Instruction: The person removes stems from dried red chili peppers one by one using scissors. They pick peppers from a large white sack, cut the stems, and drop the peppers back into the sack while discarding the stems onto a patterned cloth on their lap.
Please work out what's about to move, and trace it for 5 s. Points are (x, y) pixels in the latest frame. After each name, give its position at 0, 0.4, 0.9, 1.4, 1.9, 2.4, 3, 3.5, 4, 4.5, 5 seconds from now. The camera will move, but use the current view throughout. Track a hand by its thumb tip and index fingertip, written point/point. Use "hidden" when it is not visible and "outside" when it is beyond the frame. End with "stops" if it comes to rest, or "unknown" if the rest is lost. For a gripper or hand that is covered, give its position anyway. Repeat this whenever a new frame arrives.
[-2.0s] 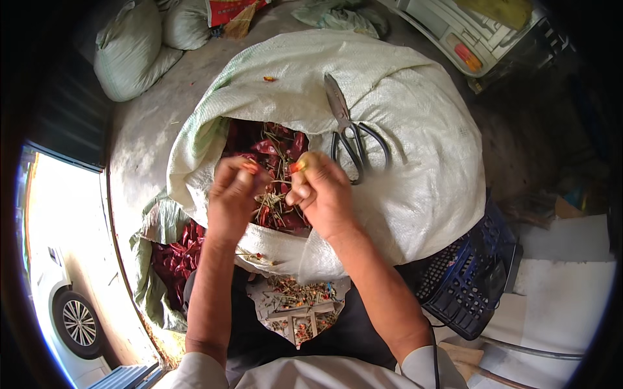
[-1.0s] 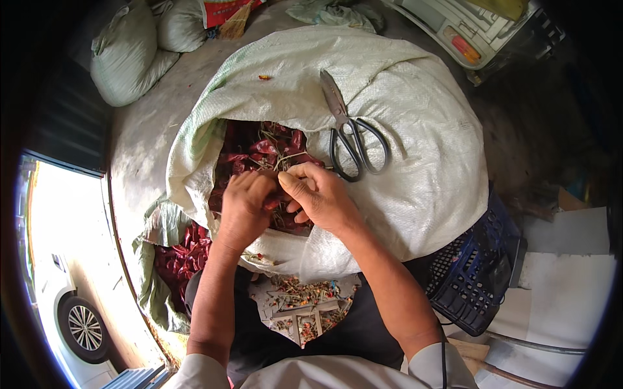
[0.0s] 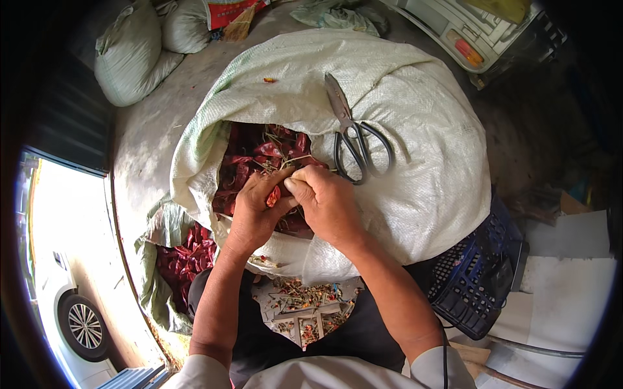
dried red chili pepper: (274, 196) (268, 195) (269, 197) (247, 190) (232, 161) (261, 200) (246, 181) (268, 196) (264, 195) (244, 182) (252, 183)
dried red chili pepper: (286, 189) (281, 217) (278, 223) (269, 189) hidden hidden hidden hidden hidden hidden hidden
dried red chili pepper: hidden hidden hidden hidden hidden (295, 199) (265, 210) (281, 184) (281, 213) (277, 209) hidden
left hand: (295, 200)/(289, 172) (293, 200)/(289, 185) (292, 200)/(288, 198) (276, 188)/(276, 181) (233, 163)/(234, 151) (280, 204)/(288, 180) (277, 187)/(277, 174) (286, 199)/(281, 177) (291, 201)/(288, 192) (274, 182)/(271, 177) (242, 174)/(232, 166)
right hand: (286, 183)/(296, 183) (291, 181)/(302, 180) (287, 186)/(299, 185) (331, 143)/(318, 155) (323, 150)/(305, 165) (303, 164)/(297, 191) (286, 182)/(290, 183) (288, 186)/(298, 187) (291, 175)/(295, 180) (326, 148)/(314, 165) (325, 153)/(319, 164)

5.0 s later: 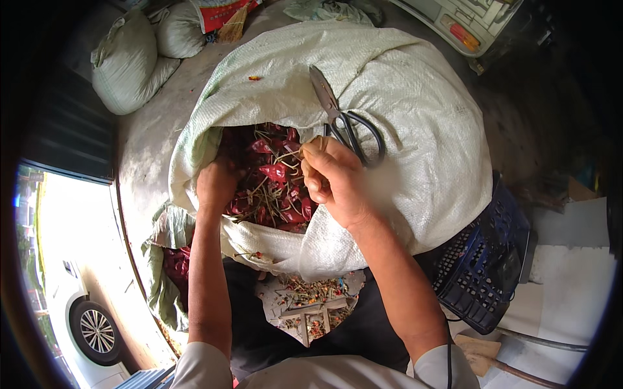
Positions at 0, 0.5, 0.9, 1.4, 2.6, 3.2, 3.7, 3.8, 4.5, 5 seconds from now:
dried red chili pepper: (243, 182) (251, 182) (264, 196) (243, 184) (229, 180) (265, 174) (271, 198) (273, 199) (294, 176) (272, 190)
dried red chili pepper: hidden (270, 174) (270, 170) (269, 210) (261, 203) hidden hidden hidden hidden hidden
dried red chili pepper: hidden hidden hidden hidden hidden hidden (288, 181) (286, 178) (306, 172) (309, 190)
left hand: (239, 173)/(229, 166) (268, 185)/(265, 170) (277, 194)/(277, 176) (278, 182)/(274, 174) (254, 172)/(250, 164) (271, 180)/(268, 164) (272, 196)/(275, 184) (273, 198)/(277, 185) (306, 184)/(299, 160) (302, 193)/(302, 177)
right hand: (311, 146)/(306, 158) (274, 180)/(289, 183) (282, 180)/(295, 184) (283, 164)/(282, 173) (320, 193)/(317, 197) (286, 194)/(296, 191) (289, 168)/(306, 182) (289, 168)/(305, 181) (307, 157)/(317, 160) (311, 170)/(319, 187)

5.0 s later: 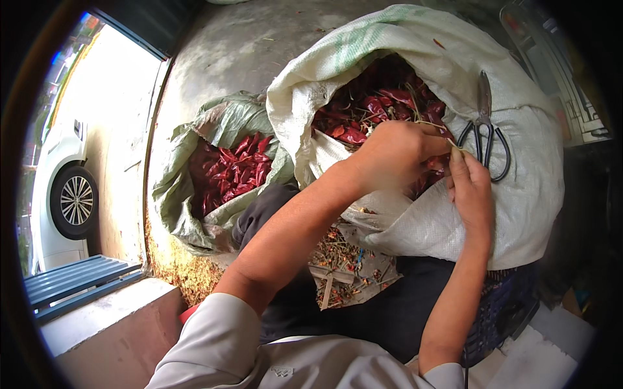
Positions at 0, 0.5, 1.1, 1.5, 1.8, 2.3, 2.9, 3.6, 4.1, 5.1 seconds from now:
dried red chili pepper: (413, 144) (390, 143) hidden hidden hidden hidden hidden hidden hidden hidden
dried red chili pepper: (438, 165) (394, 191) hidden hidden hidden hidden hidden hidden hidden hidden
dried red chili pepper: hidden hidden hidden hidden (405, 115) (404, 135) (361, 110) (400, 132) (399, 140) (350, 81)
left hand: (431, 164)/(442, 151) (421, 148)/(424, 137) (244, 167)/(232, 139) (386, 101)/(383, 90) (394, 123)/(389, 116) (403, 154)/(411, 137) (358, 116)/(361, 103) (406, 150)/(413, 135) (403, 157)/(410, 141) (363, 99)/(359, 84)
right hand: (452, 150)/(443, 168) (451, 143)/(435, 163) (367, 252)/(351, 241) (363, 209)/(356, 199) (410, 145)/(406, 148) (413, 145)/(420, 133) (430, 141)/(429, 142) (424, 142)/(423, 151) (424, 146)/(428, 154) (476, 140)/(461, 137)

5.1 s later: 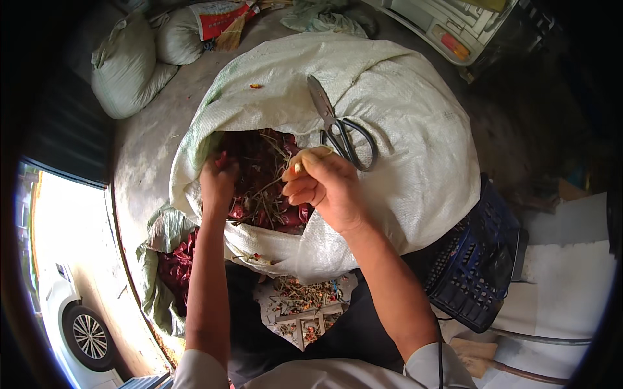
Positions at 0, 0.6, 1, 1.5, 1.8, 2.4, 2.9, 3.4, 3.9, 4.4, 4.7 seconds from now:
dried red chili pepper: (222, 160) (246, 169) (275, 212) (221, 148) (229, 160) (249, 186) (270, 194) (248, 188) (217, 167) hidden hidden
dried red chili pepper: hidden hidden hidden (287, 196) (282, 194) (269, 195) (281, 208) (277, 209) (237, 191) hidden hidden
left hand: (238, 169)/(232, 156) (248, 168)/(246, 163) (286, 223)/(279, 211) (236, 154)/(236, 143) (219, 140)/(221, 129) (273, 189)/(264, 179) (283, 201)/(278, 182) (279, 189)/(275, 177) (242, 169)/(239, 162) (244, 180)/(237, 166) (247, 177)/(247, 161)
right hand: (314, 154)/(301, 161) (306, 163)/(298, 163) (281, 186)/(294, 194) (292, 189)/(308, 195) (287, 187)/(297, 201) (281, 189)/(292, 190) (284, 185)/(297, 187) (292, 167)/(290, 178) (310, 156)/(303, 167) (292, 287)/(276, 269) (274, 206)/(285, 206)

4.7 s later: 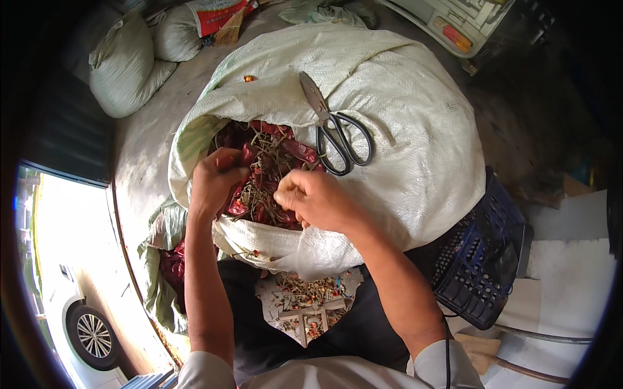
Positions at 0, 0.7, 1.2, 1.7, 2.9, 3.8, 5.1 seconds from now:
dried red chili pepper: (245, 158) (271, 182) (263, 216) (230, 172) hidden hidden hidden
dried red chili pepper: hidden hidden hidden hidden hidden (286, 168) (272, 197)
left hand: (246, 172)/(246, 155) (284, 189)/(281, 166) (282, 184)/(281, 179) (233, 144)/(235, 143) (237, 155)/(233, 151) (275, 179)/(273, 168) (283, 182)/(280, 167)
right hand: (273, 201)/(284, 201) (286, 172)/(298, 176) (286, 162)/(294, 174) (329, 129)/(316, 140) (294, 161)/(289, 172) (291, 157)/(295, 164) (288, 164)/(295, 167)

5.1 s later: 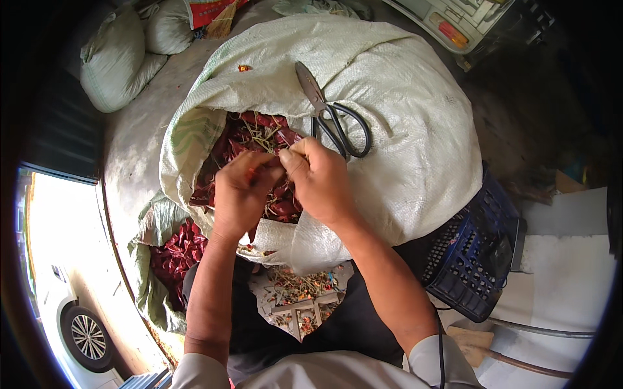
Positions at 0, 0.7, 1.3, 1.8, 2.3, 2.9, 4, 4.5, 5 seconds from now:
dried red chili pepper: (267, 190) (196, 201) hidden hidden hidden hidden hidden hidden hidden
dried red chili pepper: hidden hidden hidden (259, 160) (253, 175) (259, 173) hidden hidden hidden
dried red chili pepper: hidden hidden hidden hidden hidden hidden hidden (275, 151) (260, 152)
left hand: (278, 175)/(275, 160) (186, 206)/(184, 202) (230, 149)/(229, 139) (248, 176)/(246, 165) (257, 178)/(258, 164) (265, 179)/(263, 168) (222, 151)/(221, 146) (260, 162)/(264, 145) (263, 161)/(262, 153)
right hand: (284, 155)/(291, 159) (300, 141)/(291, 148) (299, 138)/(287, 148) (270, 156)/(275, 164) (262, 166)/(277, 169) (270, 163)/(274, 167) (298, 135)/(290, 140) (273, 156)/(279, 180) (270, 160)/(285, 167)

